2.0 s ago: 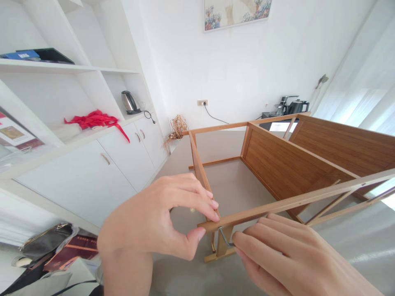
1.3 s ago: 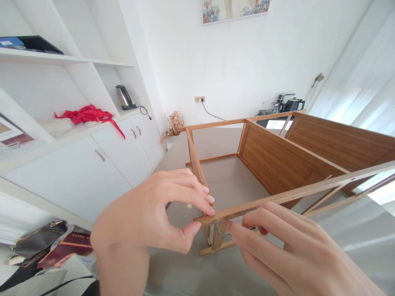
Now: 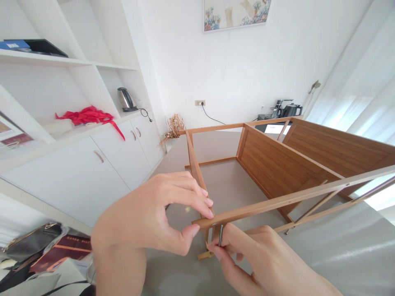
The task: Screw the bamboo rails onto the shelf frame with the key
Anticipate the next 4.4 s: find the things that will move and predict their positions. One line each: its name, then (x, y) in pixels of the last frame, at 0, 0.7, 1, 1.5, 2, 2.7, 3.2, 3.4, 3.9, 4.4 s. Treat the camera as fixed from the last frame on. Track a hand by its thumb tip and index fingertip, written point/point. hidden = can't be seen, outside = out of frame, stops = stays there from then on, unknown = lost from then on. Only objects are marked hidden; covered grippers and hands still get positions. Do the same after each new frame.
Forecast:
small metal hex key: (221, 237) (221, 238) (220, 237) (220, 238) (220, 239) (221, 239) (220, 239) (221, 239) (246, 240) (363, 276)
left hand: (195, 222)/(216, 219) (192, 225)/(214, 218) (192, 226)/(214, 219) (192, 225)/(213, 218) (193, 225)/(213, 219) (197, 226)/(212, 223) (200, 220)/(210, 222) (201, 220)/(209, 222) (200, 223)/(207, 222) (210, 225)/(208, 224)
right hand: (226, 246)/(225, 256) (257, 238)/(241, 249) (258, 237)/(237, 243) (252, 239)/(231, 237) (246, 241)/(234, 245) (249, 240)/(239, 255) (249, 238)/(241, 255) (247, 237)/(245, 259) (272, 248)/(252, 248) (371, 290)/(348, 267)

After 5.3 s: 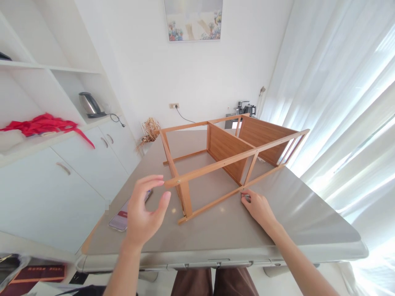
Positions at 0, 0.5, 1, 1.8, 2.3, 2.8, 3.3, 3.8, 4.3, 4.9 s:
small metal hex key: (246, 196) (245, 198) (229, 203) (231, 200) (232, 198) (238, 203) (237, 199) (200, 231) (189, 226) (190, 225)
left hand: (166, 192)/(162, 185) (186, 217)/(179, 201) (184, 221)/(179, 208) (179, 222)/(180, 210) stops
right hand: (245, 197)/(242, 196) (242, 198)/(242, 198) (222, 200)/(222, 202) (221, 200)/(226, 199) (230, 200)/(237, 205) (232, 201)/(237, 203) (234, 199)/(238, 201) (197, 228)/(199, 235) (187, 220)/(188, 228) (187, 220)/(186, 222)

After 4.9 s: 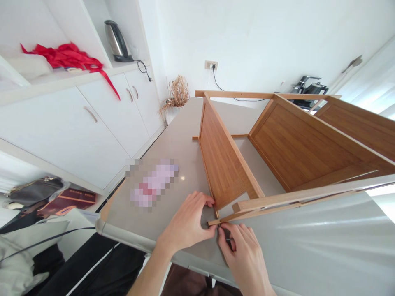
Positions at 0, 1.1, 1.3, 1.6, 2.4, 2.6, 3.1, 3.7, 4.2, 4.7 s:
small metal hex key: (228, 238) (234, 237) (235, 236) (234, 236) (234, 231) (234, 230) (233, 236) (233, 232) (225, 233) (222, 231)
right hand: (225, 230)/(222, 231) (226, 228)/(228, 223) (224, 227)/(228, 224) (225, 226)/(228, 224) (232, 230)/(236, 238) (229, 231)/(230, 232) (227, 236)/(233, 240) (228, 232)/(230, 233) (236, 243)/(228, 243) (233, 240)/(227, 241)

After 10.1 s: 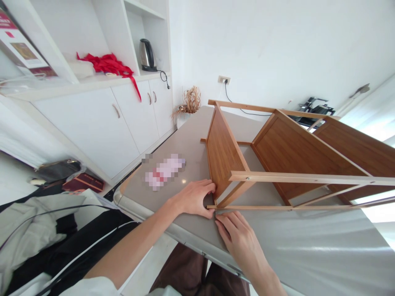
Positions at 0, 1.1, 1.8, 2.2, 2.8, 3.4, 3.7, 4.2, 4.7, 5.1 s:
small metal hex key: (215, 215) (217, 227) (222, 227) (218, 224) (220, 225) (230, 220) (220, 219) (217, 218) (216, 216) (218, 217)
right hand: (221, 223)/(216, 223) (225, 229)/(219, 229) (226, 228)/(222, 231) (222, 228)/(219, 232) (222, 230)/(218, 228) (234, 223)/(229, 220) (229, 224)/(222, 223) (225, 224)/(218, 223) (222, 224)/(214, 221) (227, 221)/(223, 219)

